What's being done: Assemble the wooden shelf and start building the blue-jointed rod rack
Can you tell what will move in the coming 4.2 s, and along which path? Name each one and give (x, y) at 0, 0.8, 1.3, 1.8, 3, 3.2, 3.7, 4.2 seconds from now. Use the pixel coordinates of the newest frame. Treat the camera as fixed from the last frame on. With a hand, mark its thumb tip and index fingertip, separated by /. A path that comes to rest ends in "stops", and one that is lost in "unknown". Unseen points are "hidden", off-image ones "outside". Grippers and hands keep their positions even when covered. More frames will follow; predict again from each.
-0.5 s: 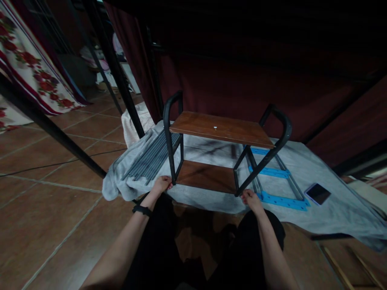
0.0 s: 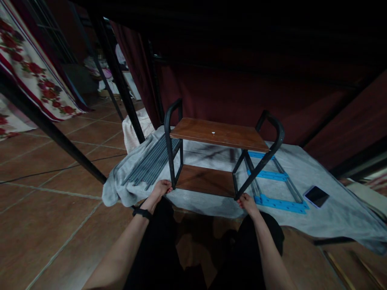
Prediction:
left hand: (175, 185)/(171, 187) (173, 183)/(170, 185) (158, 139)/(157, 140) (165, 127)/(163, 128) (170, 129)/(166, 128) (168, 131)/(165, 129) (168, 132)/(165, 134) (168, 132)/(166, 133)

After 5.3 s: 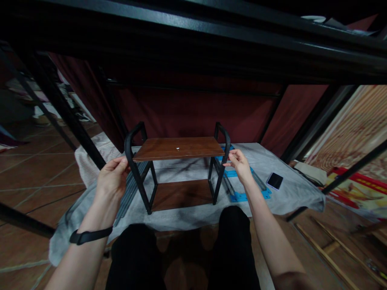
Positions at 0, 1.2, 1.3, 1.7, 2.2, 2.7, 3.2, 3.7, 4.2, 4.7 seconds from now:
left hand: (130, 160)/(127, 159) (130, 159)/(126, 160) (130, 159)/(126, 160) (132, 159)/(128, 160) (131, 159)/(127, 159) (130, 160)/(126, 159) (132, 150)/(132, 145) (134, 146)/(135, 142) (124, 150)/(132, 150) (132, 151)/(133, 151)
right hand: (229, 154)/(229, 155) (228, 153)/(229, 155) (228, 153)/(228, 155) (230, 153)/(230, 154) (229, 152)/(229, 155) (229, 153)/(229, 156) (229, 145)/(228, 146) (231, 146)/(228, 147) (232, 153)/(229, 153) (227, 155)/(228, 154)

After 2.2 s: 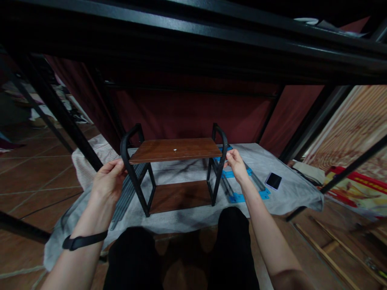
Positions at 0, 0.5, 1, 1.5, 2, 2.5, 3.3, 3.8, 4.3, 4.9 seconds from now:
left hand: (128, 161)/(123, 161) (127, 162)/(123, 161) (129, 152)/(129, 147) (132, 147)/(132, 143) (120, 152)/(128, 152) (129, 153)/(130, 153) (128, 154)/(128, 152) (124, 153)/(128, 153) (119, 152)/(124, 151) (117, 152)/(123, 152)
right hand: (226, 153)/(227, 156) (227, 154)/(227, 156) (227, 146)/(226, 146) (229, 147)/(226, 147) (229, 153)/(227, 154) (225, 156)/(226, 155) (225, 153)/(225, 157) (225, 152)/(225, 157) (226, 147)/(225, 149) (226, 152)/(226, 161)

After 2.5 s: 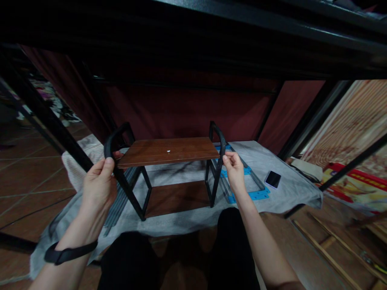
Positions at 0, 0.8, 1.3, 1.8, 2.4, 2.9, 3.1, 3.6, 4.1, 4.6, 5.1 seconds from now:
left hand: (117, 157)/(119, 156) (116, 157)/(117, 155) (112, 157)/(117, 156) (108, 155)/(113, 153) (104, 155)/(112, 154) (108, 155)/(119, 154) stops
right hand: (224, 156)/(225, 155) (224, 154)/(224, 158) (224, 152)/(224, 158) (225, 146)/(224, 149) (225, 152)/(226, 162) stops

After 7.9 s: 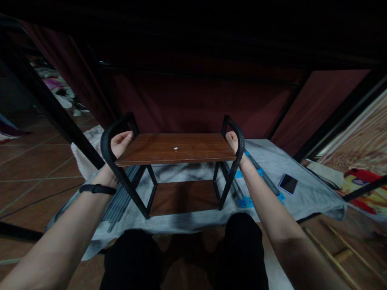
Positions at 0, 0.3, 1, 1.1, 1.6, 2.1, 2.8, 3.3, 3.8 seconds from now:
left hand: (135, 134)/(134, 136) (133, 137)/(132, 137) (136, 138)/(133, 135) (136, 138)/(134, 135) (134, 138)/(129, 136) (105, 163)/(105, 161) (110, 174)/(109, 168) (119, 209)/(117, 204) (136, 226)/(136, 219)
right hand: (226, 132)/(227, 139) (225, 132)/(225, 137) (227, 133)/(228, 136) (227, 133)/(228, 138) (232, 141)/(230, 143) (251, 161)/(246, 159) (257, 177)/(252, 174) (242, 200)/(239, 197) (240, 212)/(236, 209)

